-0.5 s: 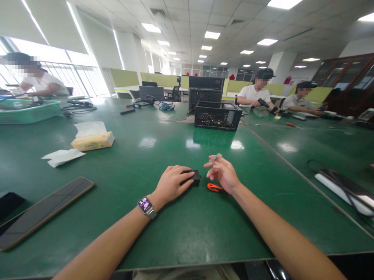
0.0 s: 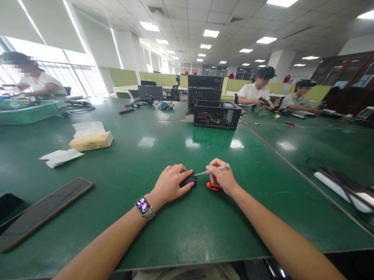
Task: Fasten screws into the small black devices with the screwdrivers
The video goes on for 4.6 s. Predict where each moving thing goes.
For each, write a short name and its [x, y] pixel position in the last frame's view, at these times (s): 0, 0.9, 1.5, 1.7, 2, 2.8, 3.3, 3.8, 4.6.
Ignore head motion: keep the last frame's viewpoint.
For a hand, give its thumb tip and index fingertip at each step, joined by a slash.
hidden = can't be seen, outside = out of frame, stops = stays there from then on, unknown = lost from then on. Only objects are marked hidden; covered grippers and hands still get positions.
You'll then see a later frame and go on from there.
left hand: [192, 183]/[194, 173] [195, 182]/[196, 175] [195, 183]/[198, 176] stops

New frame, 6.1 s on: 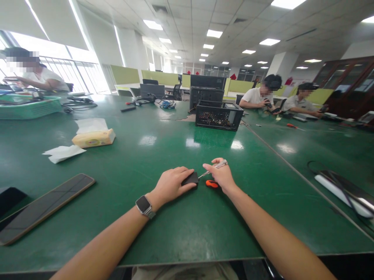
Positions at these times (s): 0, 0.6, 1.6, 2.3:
slim silver screwdriver: [213, 169] [210, 170] [204, 176] [201, 174]
right hand: [205, 165]/[213, 164] [206, 164]/[214, 165] [205, 167]/[212, 176] [203, 170]/[208, 175]

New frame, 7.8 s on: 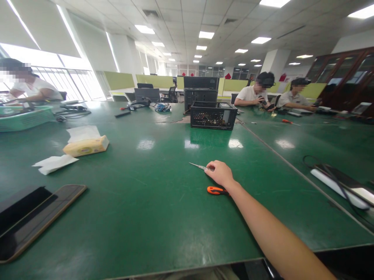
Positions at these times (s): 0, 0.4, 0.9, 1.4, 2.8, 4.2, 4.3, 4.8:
orange-handled screwdriver: [218, 191] [219, 191] [212, 176] [217, 167] [212, 163] [205, 162] stops
right hand: [206, 171]/[206, 171] [211, 191]/[216, 185] [203, 172]/[206, 177] [213, 158]/[213, 167] [202, 166]/[210, 171] [201, 154]/[196, 152] [201, 154]/[195, 149] [196, 156]/[197, 156]

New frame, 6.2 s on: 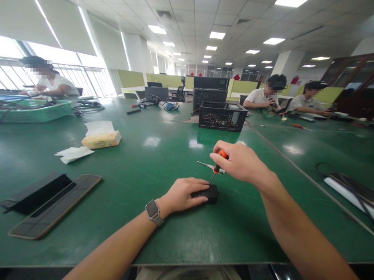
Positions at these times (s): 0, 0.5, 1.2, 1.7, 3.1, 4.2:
right hand: [214, 156]/[217, 158] [221, 154]/[222, 156] [219, 154]/[221, 156] [221, 154]/[222, 156] [218, 159]/[218, 156] [222, 153]/[225, 158]

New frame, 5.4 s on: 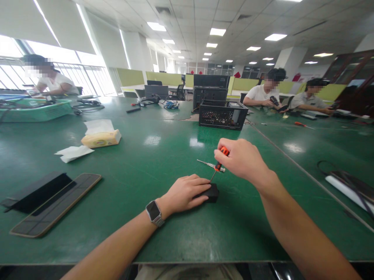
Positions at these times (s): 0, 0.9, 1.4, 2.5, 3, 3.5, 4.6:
orange-handled screwdriver: [221, 159] [218, 159] [218, 158] [212, 164] [217, 161] [212, 164] [210, 166]
left hand: [208, 199]/[213, 188] [206, 198]/[209, 186] [201, 194]/[210, 189] [202, 198]/[209, 187] [201, 198]/[207, 193] [201, 198]/[197, 199] [201, 197]/[202, 195]
right hand: [219, 151]/[222, 155] [213, 155]/[218, 152] [216, 155]/[219, 148] [208, 159]/[212, 157] [215, 156]/[218, 156] [207, 159]/[211, 158] [205, 164]/[207, 162]

